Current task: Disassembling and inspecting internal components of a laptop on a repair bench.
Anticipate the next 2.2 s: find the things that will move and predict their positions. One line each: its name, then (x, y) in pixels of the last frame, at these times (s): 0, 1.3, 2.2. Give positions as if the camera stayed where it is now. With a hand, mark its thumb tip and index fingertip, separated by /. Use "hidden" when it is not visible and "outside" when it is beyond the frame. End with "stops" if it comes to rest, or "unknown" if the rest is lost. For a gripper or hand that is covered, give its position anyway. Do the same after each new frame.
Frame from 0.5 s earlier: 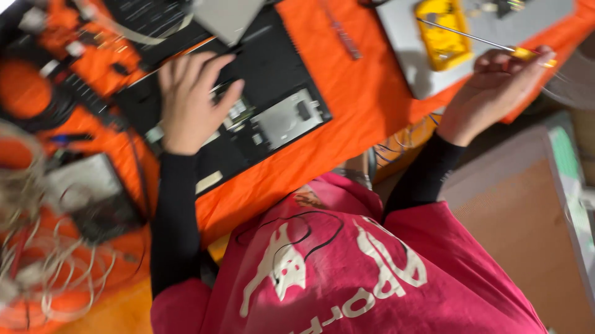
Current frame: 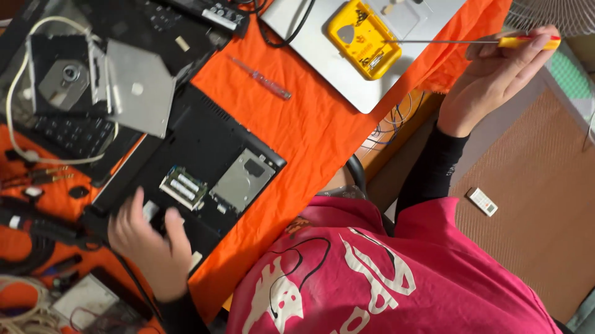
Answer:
yellow-handled long screwdriver: (482, 42) (468, 38) (398, 19)
left hand: (176, 209)/(142, 191) (166, 223)/(136, 216) (176, 194)/(141, 183)
right hand: (542, 48)/(532, 35) (521, 24)/(507, 28) (456, 4)/(436, 11)

